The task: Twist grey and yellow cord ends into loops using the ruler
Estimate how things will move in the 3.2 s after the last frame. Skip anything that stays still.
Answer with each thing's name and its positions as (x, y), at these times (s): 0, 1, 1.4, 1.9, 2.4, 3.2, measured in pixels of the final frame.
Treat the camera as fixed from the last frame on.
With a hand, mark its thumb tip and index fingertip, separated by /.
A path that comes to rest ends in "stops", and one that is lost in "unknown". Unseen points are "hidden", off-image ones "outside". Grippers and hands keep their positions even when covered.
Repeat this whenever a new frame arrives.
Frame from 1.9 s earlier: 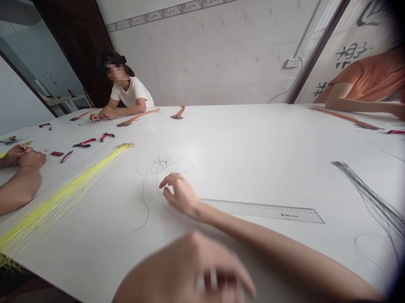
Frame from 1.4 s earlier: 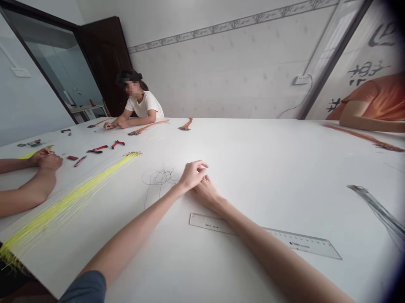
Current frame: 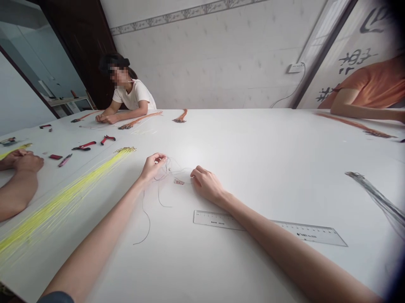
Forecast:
thin grey cord with hook: (177, 168) (177, 174) (176, 176) (178, 178) (179, 177) (186, 176)
left hand: (167, 158)/(166, 158) (178, 167)/(175, 169) (177, 167)/(174, 168) (178, 172)/(176, 170) (180, 175)/(178, 171) (181, 175)/(180, 172)
right hand: (196, 177)/(191, 178) (189, 183)/(178, 178) (184, 185)/(177, 179) (184, 184)/(178, 177) (184, 178)/(180, 178) (192, 166)/(195, 172)

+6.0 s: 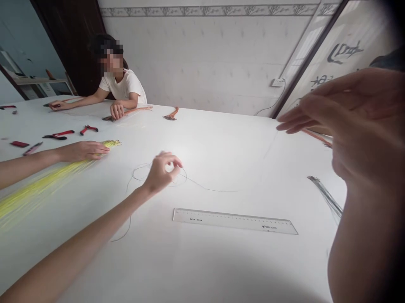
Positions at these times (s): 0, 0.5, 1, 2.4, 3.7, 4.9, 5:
thin grey cord with hook: hidden (236, 194) (246, 197) (210, 187) (226, 180) (224, 184) (224, 185)
left hand: (182, 169)/(186, 172) outside unknown

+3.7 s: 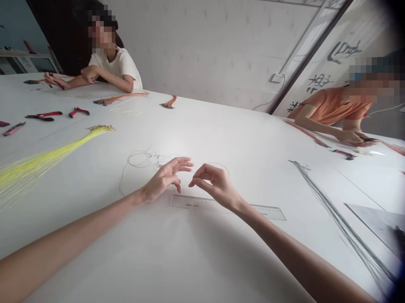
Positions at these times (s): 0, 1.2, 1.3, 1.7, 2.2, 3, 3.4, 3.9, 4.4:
thin grey cord with hook: (225, 167) (221, 172) (221, 172) (220, 172) stops
left hand: (180, 179)/(193, 159) (175, 183)/(177, 186) (175, 185)/(175, 189) (171, 187)/(173, 192) (171, 191)/(172, 194) (168, 192)/(169, 196) (169, 192)/(170, 197) (171, 194)/(171, 200) (171, 202)/(169, 205)
right hand: (194, 179)/(196, 182) (186, 184)/(185, 187) (184, 185)/(183, 189) (184, 189)/(182, 194) stops

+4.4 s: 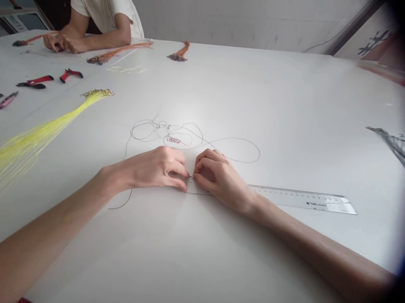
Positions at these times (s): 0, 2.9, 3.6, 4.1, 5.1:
thin grey cord with hook: (257, 150) (259, 150) (275, 147) (256, 168) (292, 173)
left hand: (186, 187)/(184, 189) (188, 183)/(182, 191) (205, 153)/(206, 159) (244, 169)/(255, 180) unknown
right hand: (200, 172)/(201, 180) (198, 173)/(198, 181) (221, 151)/(218, 156) (260, 166)/(280, 177) unknown

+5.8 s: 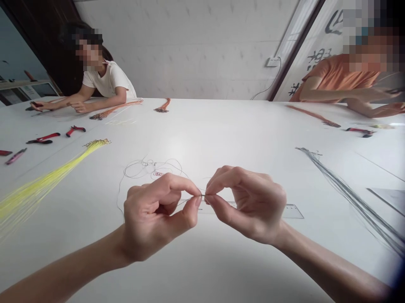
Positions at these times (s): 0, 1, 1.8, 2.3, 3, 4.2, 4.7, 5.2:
thin grey cord with hook: (202, 195) (206, 180) (206, 180) (205, 180) (204, 180) (201, 181) (192, 177) (199, 150)
left hand: (193, 195)/(197, 201) (194, 197)/(201, 203) (194, 196)/(199, 202) (195, 196)/(200, 202) (195, 195)/(197, 201) (193, 188)/(195, 194) (188, 175)/(194, 185) (180, 157)/(181, 162)
right hand: (210, 197)/(215, 205) (210, 198)/(213, 206) (210, 199)/(214, 208) (208, 200)/(213, 207) (208, 198)/(213, 205) (208, 191)/(208, 199) (194, 177)/(198, 185) (239, 135)/(239, 146)

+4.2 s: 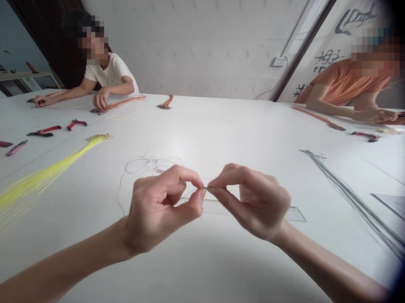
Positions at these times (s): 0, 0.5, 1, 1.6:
thin grey cord with hook: (206, 180) (197, 176) (204, 148) (229, 98)
left hand: (197, 187)/(199, 193) (191, 173)/(198, 183) (184, 155)/(185, 160) (156, 123)/(157, 124)
right hand: (213, 191)/(213, 199) (198, 176)/(202, 184) (249, 134)/(247, 145) (357, 144)/(346, 145)

